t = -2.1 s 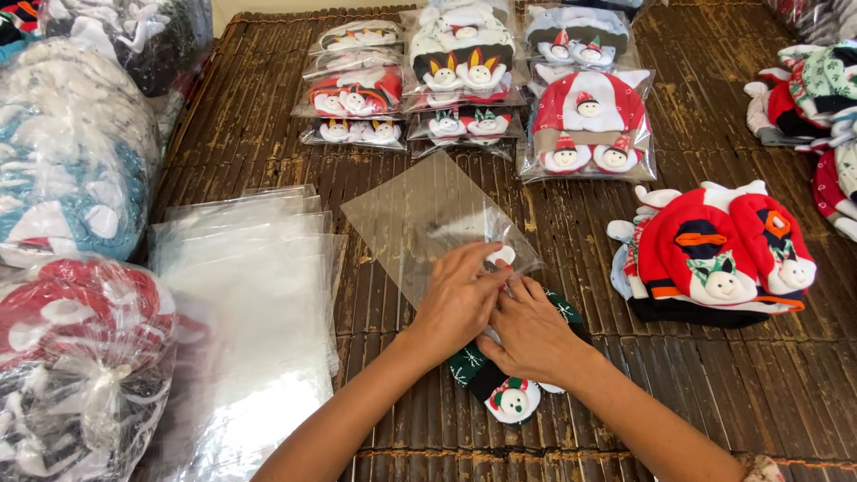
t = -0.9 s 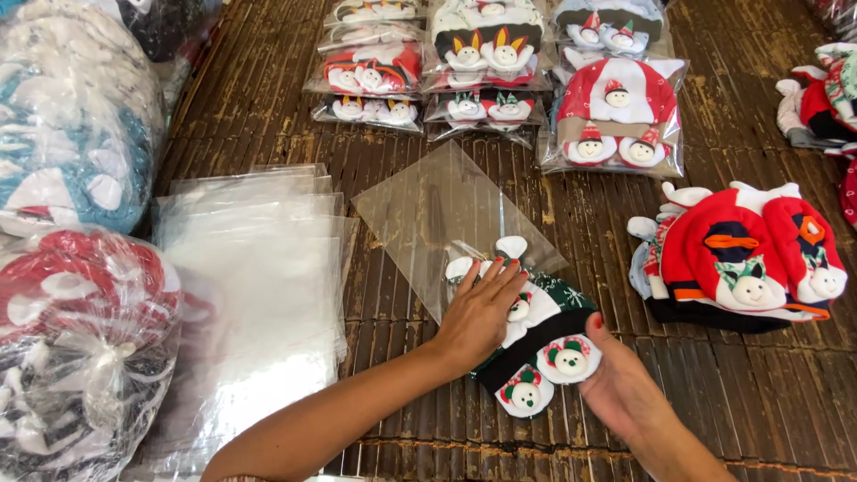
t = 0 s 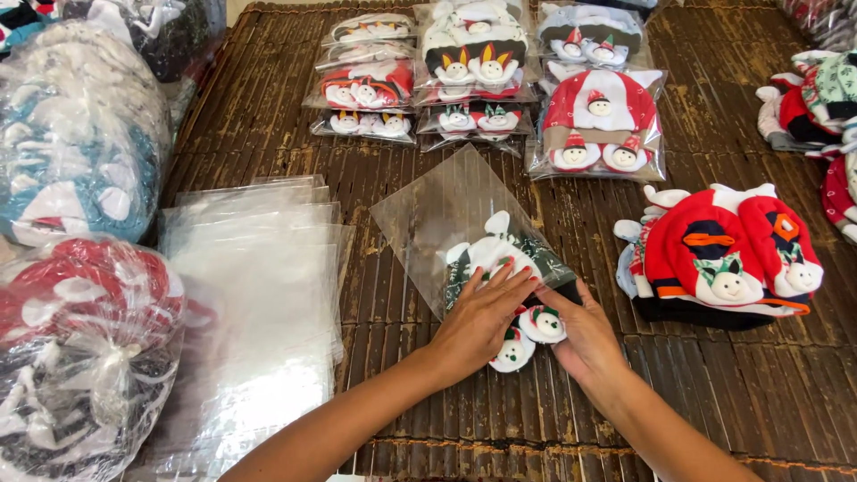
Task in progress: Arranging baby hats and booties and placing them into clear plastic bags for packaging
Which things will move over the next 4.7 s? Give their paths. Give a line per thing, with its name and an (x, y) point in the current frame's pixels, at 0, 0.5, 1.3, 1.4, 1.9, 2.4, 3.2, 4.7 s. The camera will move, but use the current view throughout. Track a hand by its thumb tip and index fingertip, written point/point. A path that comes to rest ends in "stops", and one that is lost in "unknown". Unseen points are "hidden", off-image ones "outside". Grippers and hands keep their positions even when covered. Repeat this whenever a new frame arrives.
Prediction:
green bear hat with matching booties: (503, 291) (487, 286) (486, 275) (483, 267) (479, 248) (479, 242) (484, 268) (476, 222)
clear plastic bag: (469, 237) (458, 249) (469, 244) (468, 239) (472, 231) (474, 232) (478, 259) (476, 245)
left hand: (513, 308)/(539, 278) (512, 309)/(537, 281) (471, 347)/(473, 295) (458, 330)/(466, 291) (442, 302)/(449, 270) (440, 297)/(442, 297) (476, 323)/(506, 291) (510, 295)/(528, 279)
right hand: (534, 288)/(555, 273) (547, 316)/(542, 282) (562, 319)/(541, 271) (554, 305)/(537, 273) (548, 286)/(540, 265) (549, 284)/(547, 283) (480, 353)/(489, 319) (462, 269)/(459, 235)

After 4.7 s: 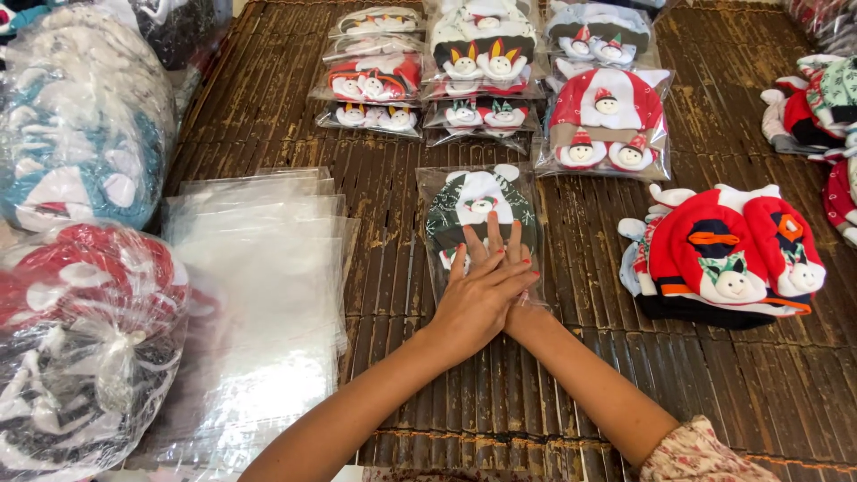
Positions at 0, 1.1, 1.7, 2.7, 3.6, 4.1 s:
green bear hat with matching booties: (481, 218) (486, 217) (482, 213) (486, 221) (515, 179) (620, 91)
clear plastic bag: (481, 241) (490, 247) (489, 244) (487, 225) (513, 184) (616, 97)
left hand: (514, 292)/(532, 275) (425, 254)/(423, 237) (433, 270)/(428, 268) (430, 277)/(426, 275) (468, 229)/(460, 193) (562, 134)/(565, 99)
right hand: (465, 265)/(463, 230) (579, 257)/(573, 259) (562, 254)/(560, 258) (568, 265)/(561, 262) (575, 224)/(563, 181) (654, 142)/(663, 98)

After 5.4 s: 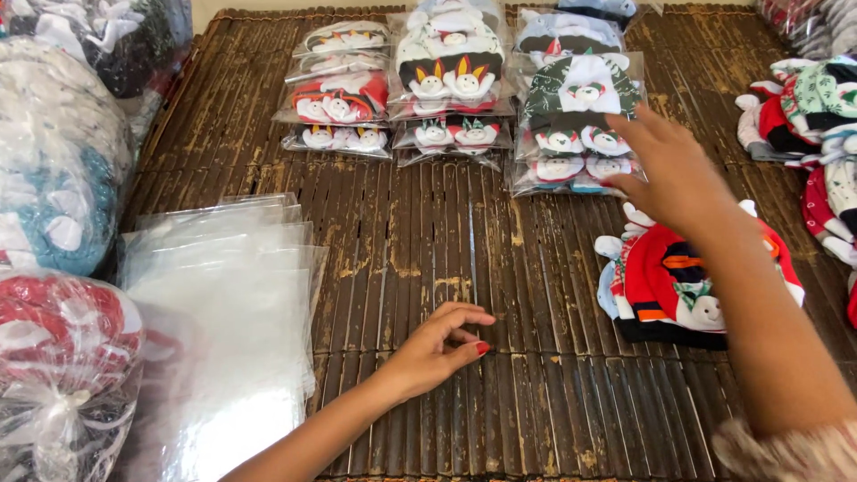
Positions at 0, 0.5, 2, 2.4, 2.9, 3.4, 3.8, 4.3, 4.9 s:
red baby hat with white ears: (683, 272) (683, 272) (702, 234) (494, 310) (487, 308) (482, 305) (483, 304) (481, 305) (477, 299)
red bootie with orange stripe: (694, 281) (694, 281) (694, 228) (465, 308) (468, 301) (454, 296) (456, 296) (511, 257) (511, 265)
red bootie with orange diamond: (778, 261) (778, 261) (725, 209) (513, 311) (513, 305) (560, 291) (558, 304) stops
left hand: (480, 348)/(494, 320) (439, 321)/(448, 300) (429, 307)/(447, 304) (431, 301)/(441, 287) (445, 321)/(439, 274) (425, 318)/(424, 268) (423, 305)/(422, 268) (447, 338)/(455, 313) (470, 346)/(473, 317)
right hand: (611, 186)/(614, 118) (689, 302)/(670, 255) (733, 244)/(730, 214) (466, 360)/(445, 318) (517, 297)/(525, 283) (577, 280)/(584, 261) (467, 336)/(454, 297) (520, 288)/(523, 266) (512, 295)/(520, 272)

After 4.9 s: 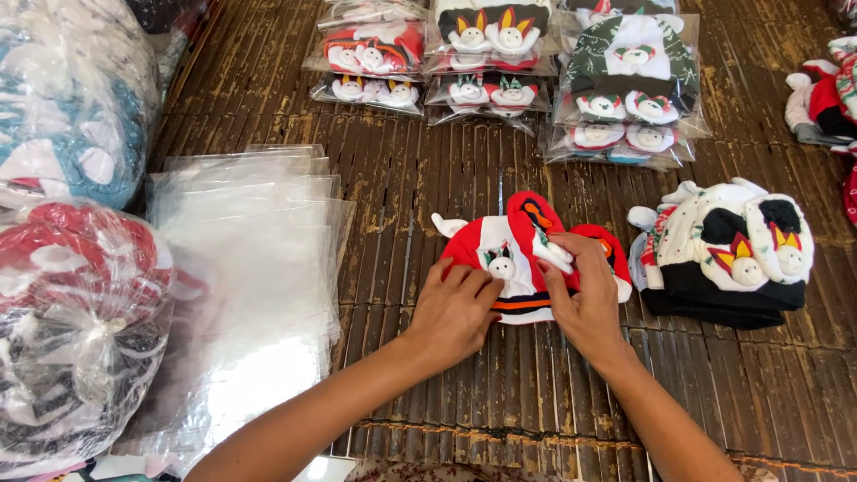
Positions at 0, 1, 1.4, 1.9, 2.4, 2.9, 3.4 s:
red baby hat with white ears: (502, 266) (496, 244) (495, 248) (494, 247) (504, 251) (500, 240) (497, 240)
red bootie with orange stripe: (541, 233) (528, 247) (537, 250) (535, 250) (567, 246) (486, 295) (487, 287)
left hand: (494, 311)/(498, 282) (458, 283)/(482, 257) (460, 283)/(477, 262) (465, 284)/(479, 263) (469, 267)/(472, 261) (466, 252)/(479, 244) (484, 265)/(498, 254)
right hand: (543, 261)/(553, 238) (550, 289)/(531, 252) (557, 298)/(539, 252) (528, 290)/(518, 250) (564, 260)/(575, 241) (502, 317)/(489, 319) (497, 296)/(484, 276)

